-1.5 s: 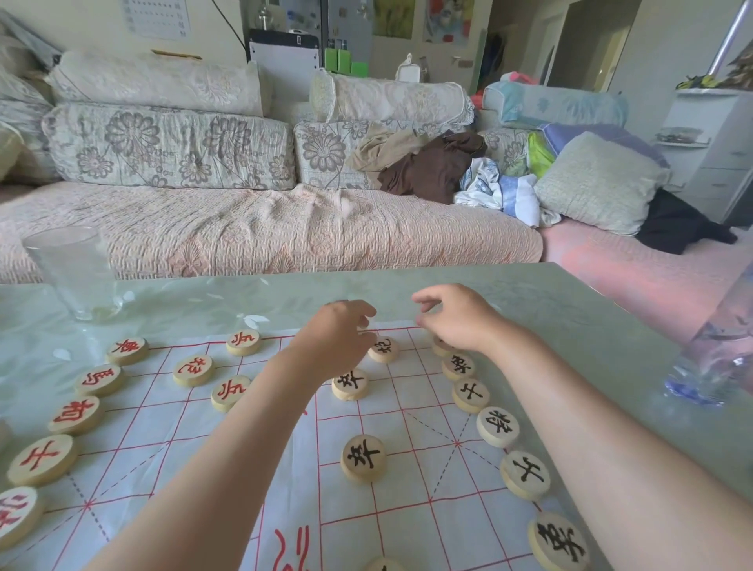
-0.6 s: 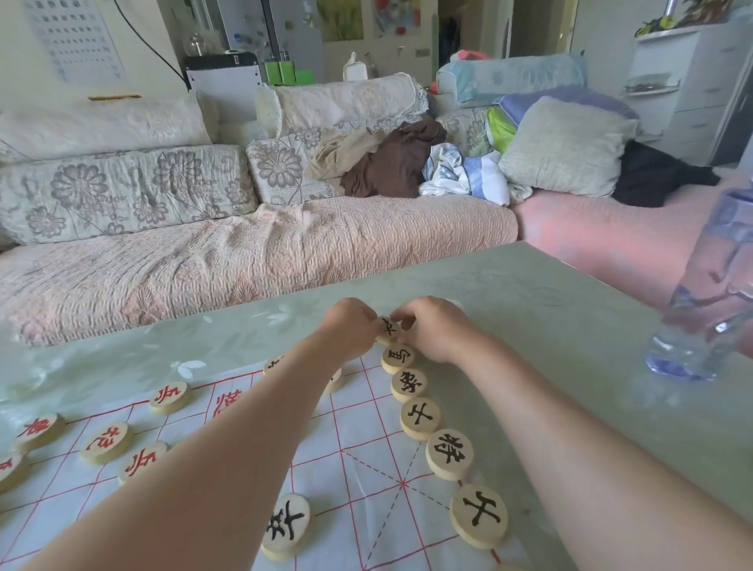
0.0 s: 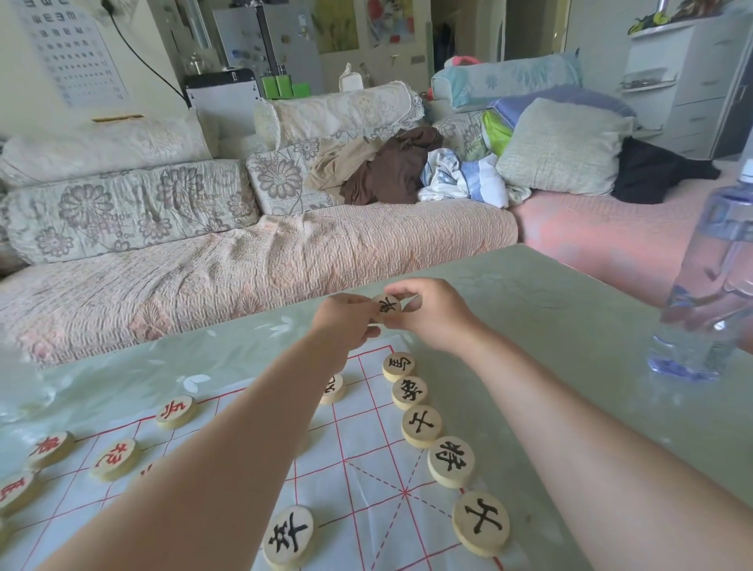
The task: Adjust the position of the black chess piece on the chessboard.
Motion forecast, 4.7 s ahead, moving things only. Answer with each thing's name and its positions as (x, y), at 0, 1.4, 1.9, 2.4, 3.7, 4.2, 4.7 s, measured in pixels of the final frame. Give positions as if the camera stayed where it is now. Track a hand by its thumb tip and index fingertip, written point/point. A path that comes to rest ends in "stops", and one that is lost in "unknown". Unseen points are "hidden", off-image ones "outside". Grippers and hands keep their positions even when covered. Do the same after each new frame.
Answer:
black chariot chess piece (車): (387, 306) (388, 344) stops
black elephant chess piece (象): (409, 392) (409, 392) (409, 392) (409, 392) (409, 389) (413, 363) (413, 371)
left hand: (376, 305)/(374, 307) (377, 356)/(369, 355) (394, 362)/(389, 357) (386, 374)/(386, 355) (405, 387)/(398, 372) (408, 378)/(406, 364) (396, 379)/(398, 378)
right hand: (378, 317)/(383, 290) (400, 353)/(407, 358) (399, 367)/(403, 366) (407, 355)/(398, 341) (408, 392)/(413, 388) (403, 379)/(396, 351) (409, 386)/(407, 359)

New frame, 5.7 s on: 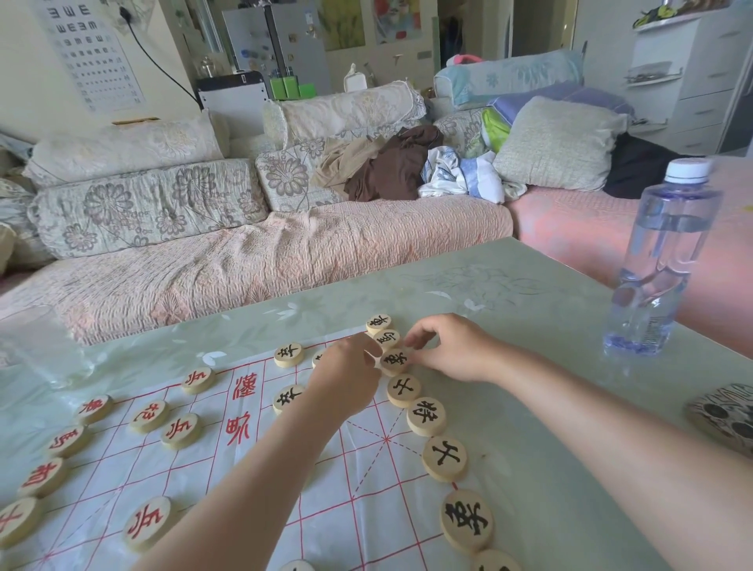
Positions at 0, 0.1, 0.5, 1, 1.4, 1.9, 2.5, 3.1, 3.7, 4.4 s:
black general chess piece (將): (426, 414) (426, 414) (426, 414) (426, 414) (426, 414) (426, 414) (426, 414) (430, 410) (410, 388) (413, 390)
left hand: (374, 363)/(380, 350) (377, 376)/(387, 361) (393, 392)/(397, 379) (384, 378)/(388, 368) (389, 384)/(395, 369) (393, 387)/(395, 367) (393, 403)/(395, 390) (413, 401)/(410, 400) (393, 365)/(394, 360) (400, 376)/(396, 377)
right hand: (401, 354)/(405, 347) (406, 363)/(413, 357) (414, 378)/(408, 370) (419, 388)/(411, 370) (414, 387)/(411, 367) (413, 387)/(410, 366) (442, 387)/(430, 373) (437, 420)/(432, 397) (422, 378)/(413, 373) (413, 399)/(404, 374)

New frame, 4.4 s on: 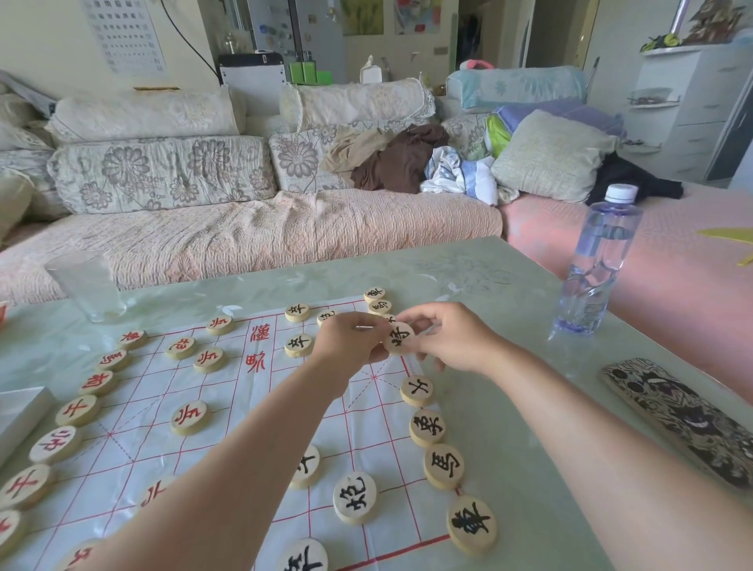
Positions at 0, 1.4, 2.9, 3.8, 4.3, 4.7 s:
black general chess piece (將): (399, 337) (402, 363) stops
black elephant chess piece (象): (427, 427) (427, 427) (427, 427) (424, 408) (429, 425) (431, 425)
left hand: (391, 326)/(387, 328) (388, 370)/(393, 349) (394, 401)/(403, 399) (412, 414)/(405, 403) (410, 424)/(406, 434) (426, 436)/(414, 416)
right hand: (398, 342)/(394, 324) (417, 364)/(410, 343) (427, 408)/(438, 406) (414, 426)/(424, 390) (443, 424)/(424, 403) (443, 432)/(426, 407)

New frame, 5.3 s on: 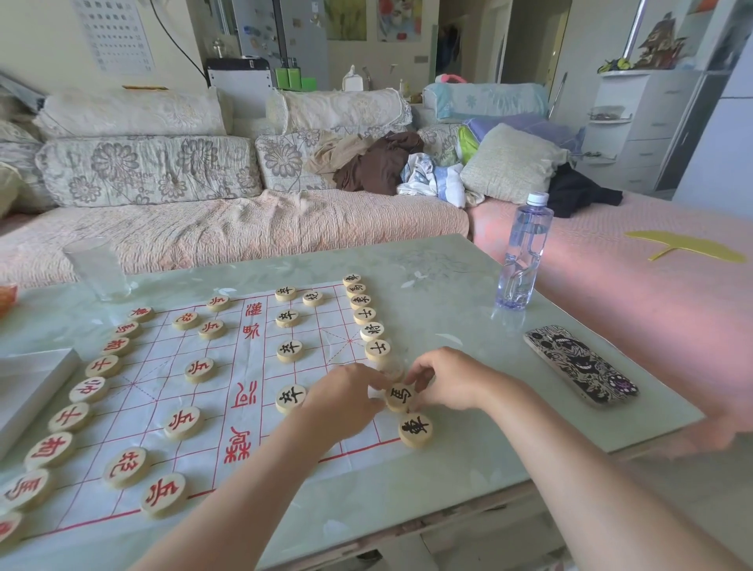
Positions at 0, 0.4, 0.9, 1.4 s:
left hand: (382, 397)/(391, 379) (382, 400)/(390, 383) (397, 400)/(393, 382) (403, 425)/(406, 403)
right hand: (407, 409)/(405, 385) (414, 403)/(406, 379) (410, 403)/(404, 383) (423, 439)/(423, 407)

